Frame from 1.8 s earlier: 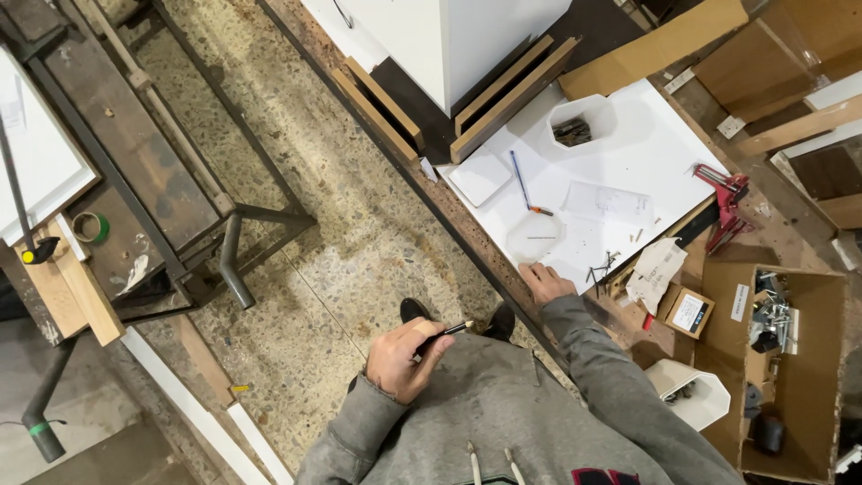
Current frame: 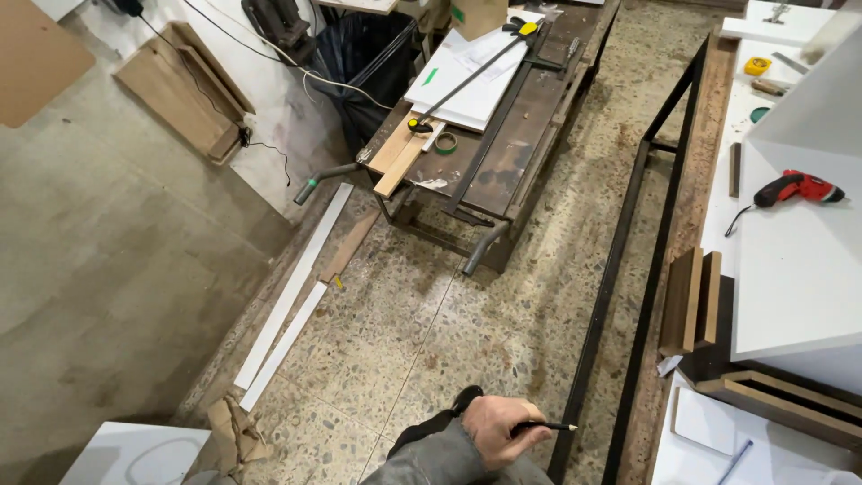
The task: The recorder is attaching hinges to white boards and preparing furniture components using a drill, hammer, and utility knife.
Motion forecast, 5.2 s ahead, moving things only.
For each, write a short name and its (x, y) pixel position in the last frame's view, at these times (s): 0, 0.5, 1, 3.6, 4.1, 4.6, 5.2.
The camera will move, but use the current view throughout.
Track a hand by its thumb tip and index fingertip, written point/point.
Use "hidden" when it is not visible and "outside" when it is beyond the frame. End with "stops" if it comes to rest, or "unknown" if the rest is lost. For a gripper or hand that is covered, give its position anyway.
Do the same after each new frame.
black pencil: (543, 426) outside hidden hidden hidden hidden hidden
left hand: (562, 441)/(556, 432) outside unknown

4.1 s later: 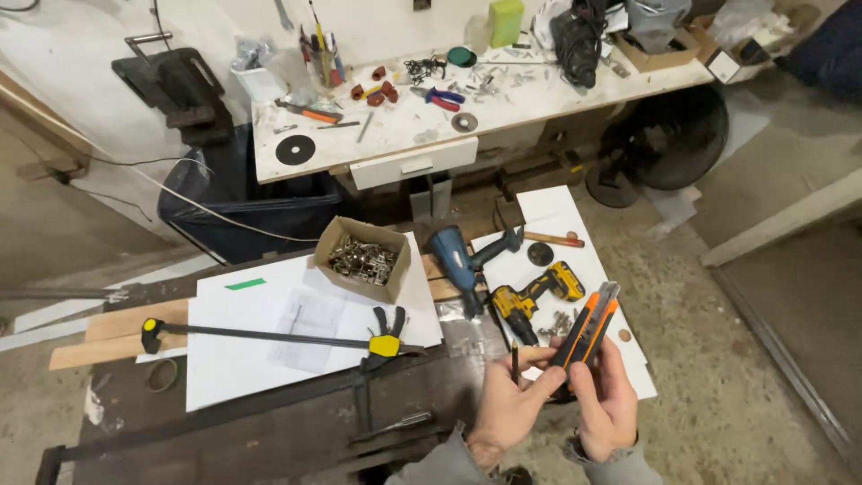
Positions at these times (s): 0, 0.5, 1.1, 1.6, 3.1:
black pencil: (515, 365) (742, 401) outside outside hidden
orange and black utility knife: (583, 338) (827, 397) outside outside outside
left hand: (560, 375)/(561, 358) (783, 387)/(777, 368) outside outside outside
right hand: (579, 367)/(587, 331) (849, 429)/(805, 395) outside outside outside

